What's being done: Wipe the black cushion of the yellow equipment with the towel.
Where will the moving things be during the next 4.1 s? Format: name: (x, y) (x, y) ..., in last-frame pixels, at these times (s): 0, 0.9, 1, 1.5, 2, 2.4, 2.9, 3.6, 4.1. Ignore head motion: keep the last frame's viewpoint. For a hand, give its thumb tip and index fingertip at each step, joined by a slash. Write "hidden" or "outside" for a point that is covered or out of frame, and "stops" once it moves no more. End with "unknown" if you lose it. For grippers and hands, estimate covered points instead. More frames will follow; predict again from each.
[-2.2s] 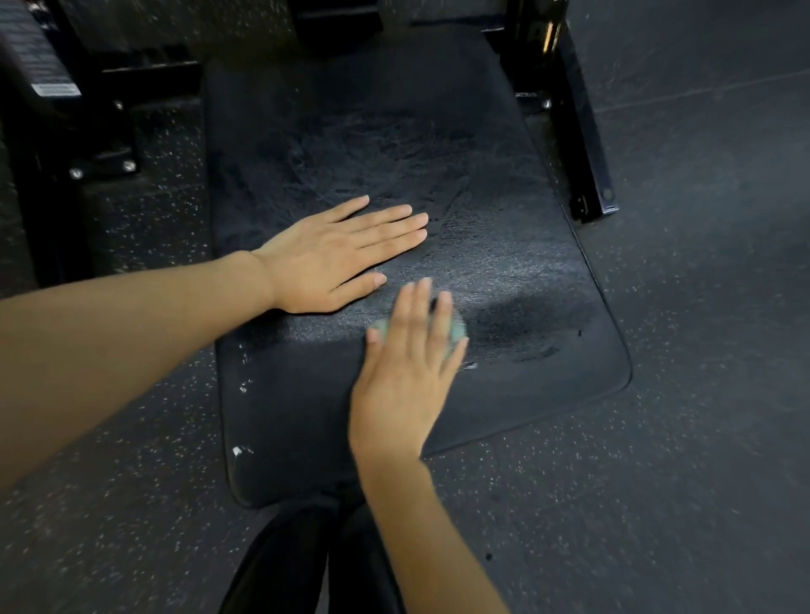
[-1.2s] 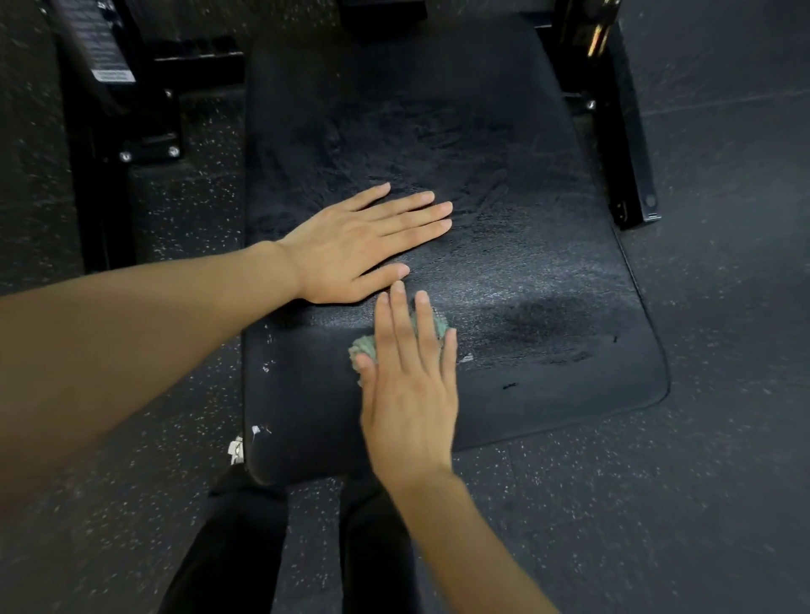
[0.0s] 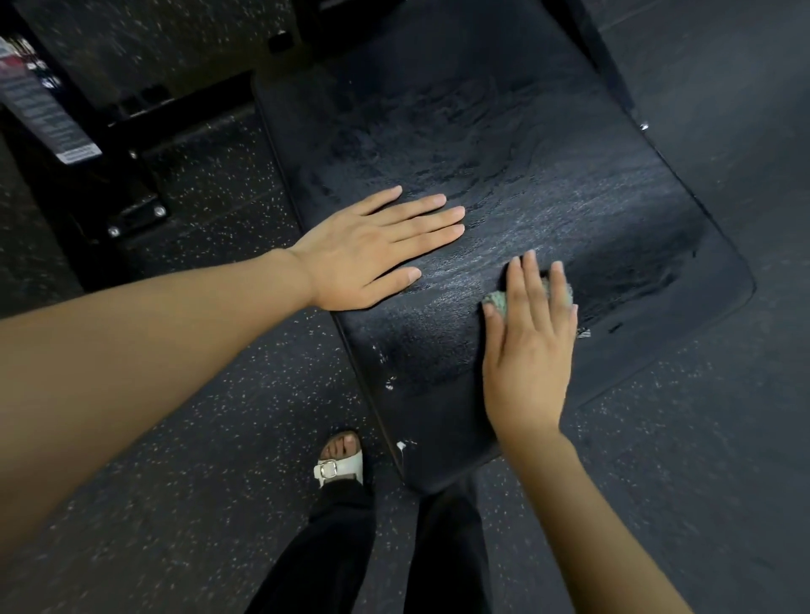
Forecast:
small green towel: (529, 304) (461, 319) (417, 335) (458, 313) (423, 330) (415, 337) (480, 329) (516, 350) (398, 426)
left hand: (419, 265)/(456, 222) (414, 258)/(455, 222) (413, 258)/(457, 222) (414, 257)/(455, 221) (413, 257)/(455, 223) (412, 256)/(455, 221) (413, 257)/(455, 221) (417, 280)/(446, 226) (420, 303)/(451, 252)
right hand: (499, 300)/(522, 262) (431, 326)/(456, 278) (386, 346)/(407, 295) (435, 310)/(468, 266) (400, 338)/(436, 288) (385, 350)/(412, 297) (460, 342)/(470, 289) (500, 371)/(502, 312) (377, 463)/(368, 391)

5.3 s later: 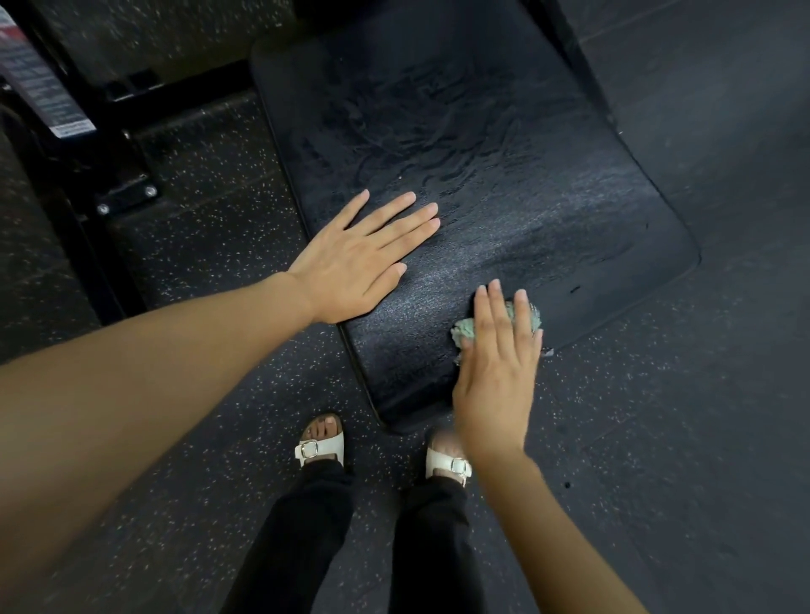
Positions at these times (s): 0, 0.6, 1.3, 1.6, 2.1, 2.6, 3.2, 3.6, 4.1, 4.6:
small green towel: (496, 327) (490, 331) (520, 302) (622, 247) (568, 284) (681, 246) (571, 294) (630, 203) (646, 223) (584, 144)
left hand: (400, 262)/(429, 216) (419, 267)/(433, 215) (469, 263)/(476, 211) (494, 253)/(499, 200) (503, 251)/(509, 196) (520, 247)/(521, 194) (522, 244)/(524, 192) (522, 243)/(519, 193) (520, 243)/(515, 195) (529, 232)/(510, 185)
right hand: (476, 336)/(486, 289) (480, 365)/(471, 298) (505, 331)/(493, 278) (612, 273)/(608, 213) (546, 321)/(549, 256) (664, 264)/(665, 216) (568, 329)/(549, 268) (614, 226)/(612, 175) (630, 249)/(629, 196) (572, 176)/(567, 117)

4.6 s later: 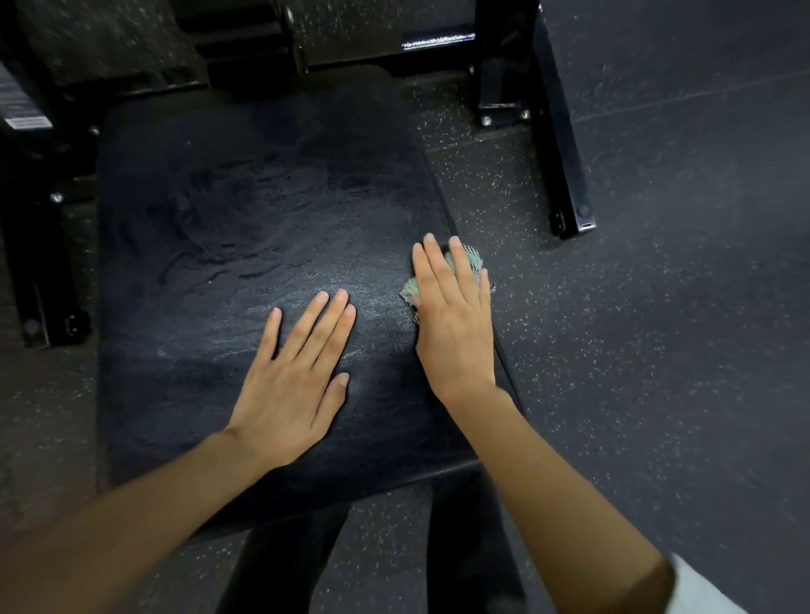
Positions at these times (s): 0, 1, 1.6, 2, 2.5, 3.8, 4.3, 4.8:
small green towel: (443, 277) (435, 265) (391, 213) (406, 238) (411, 250) (523, 378) (521, 373) (519, 367)
left hand: (342, 366)/(343, 307) (422, 353)/(389, 301) (419, 345)/(378, 298) (417, 342)/(377, 294) (437, 344)/(386, 292) (508, 386)/(464, 329) unknown
right hand: (429, 305)/(425, 247) (434, 293)/(407, 246) (392, 237)/(354, 204) (416, 267)/(373, 246) (412, 276)/(370, 266) (522, 393)/(510, 376) unknown

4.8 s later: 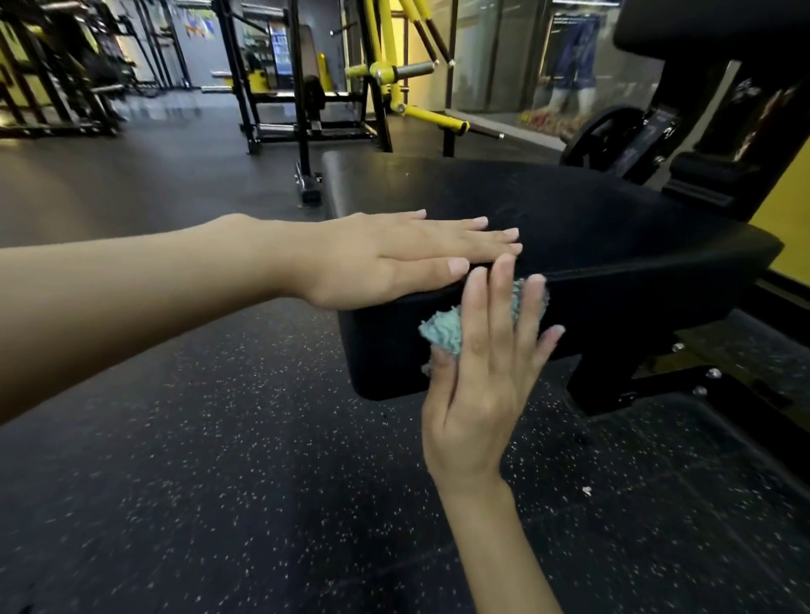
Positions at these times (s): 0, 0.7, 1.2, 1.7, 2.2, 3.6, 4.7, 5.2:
small green towel: (485, 317) (490, 326) (538, 307) (580, 298) (590, 291) (496, 317) (557, 304) (480, 327)
left hand: (464, 271)/(501, 245) (439, 284)/(481, 218) (408, 365)/(448, 263) (411, 374)/(442, 272) (409, 374)/(444, 269) (373, 379)/(410, 265) (386, 384)/(427, 274) (385, 379)/(431, 271)
right hand: (456, 334)/(504, 271) (462, 342)/(497, 280) (501, 321)/(540, 262) (550, 310)/(592, 260) (563, 298)/(604, 252) (471, 328)/(519, 276) (526, 314)/(559, 262) (441, 346)/(467, 280)

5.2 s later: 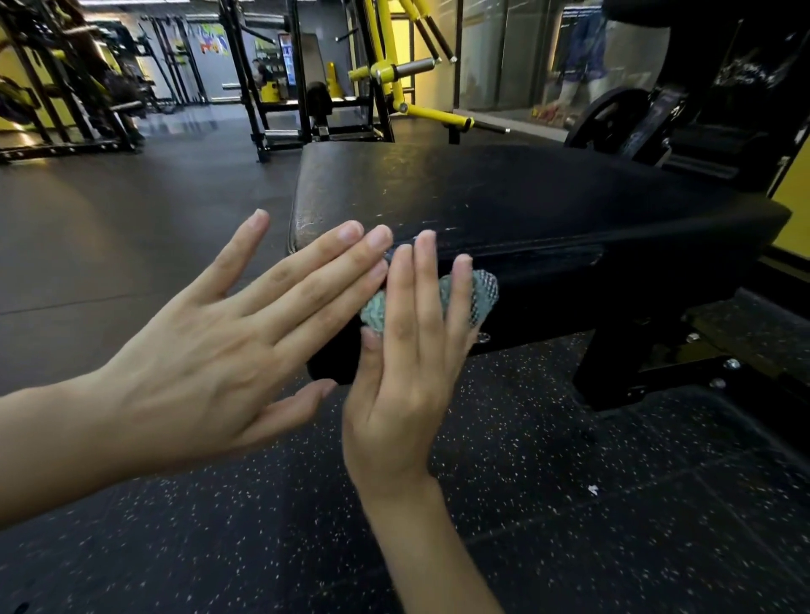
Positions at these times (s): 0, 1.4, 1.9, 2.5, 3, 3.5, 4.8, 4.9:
small green towel: (430, 300) (451, 292) (590, 272) (545, 266) (649, 259) (622, 258) (596, 277) (570, 293)
left hand: (334, 360)/(373, 241) (352, 355)/(394, 236) (370, 351)/(410, 239) (408, 348)/(442, 232) (428, 347)/(477, 239) (439, 348)/(491, 237) (475, 344)/(522, 232) (479, 344)/(526, 233)
right hand: (385, 321)/(416, 251) (416, 309)/(445, 241) (567, 277)/(600, 228) (510, 286)/(517, 223) (621, 267)/(648, 219) (592, 271)/(622, 217) (560, 293)/(588, 238) (535, 307)/(564, 252)

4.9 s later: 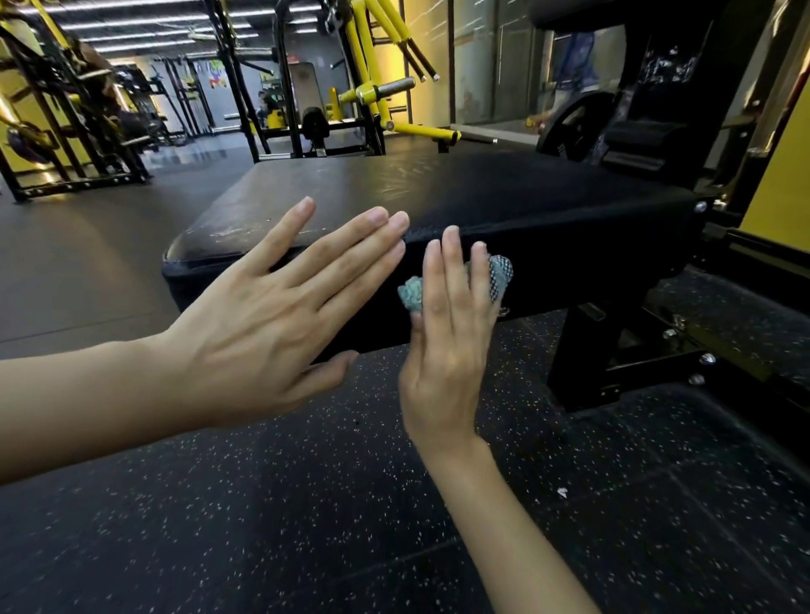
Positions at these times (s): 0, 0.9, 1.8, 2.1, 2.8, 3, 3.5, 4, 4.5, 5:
small green towel: (456, 285) (503, 297) (572, 249) (657, 224) (626, 243) (686, 227) (624, 263) (649, 264) (572, 270) hidden
left hand: (358, 336)/(393, 228) (416, 329)/(450, 225) (456, 328)/(499, 229) (481, 322)/(524, 227) (512, 320)/(563, 227) (524, 317)/(571, 226) (531, 314)/(578, 223) (520, 315)/(572, 225) (454, 326)/(503, 231) unknown
right hand: (424, 300)/(447, 246) (479, 309)/(497, 261) (548, 259)/(570, 210) (641, 229)/(668, 189) (599, 256)/(629, 206) (670, 231)/(699, 193) (602, 275)/(630, 231) (626, 270)/(650, 235) (554, 279)/(570, 232) unknown

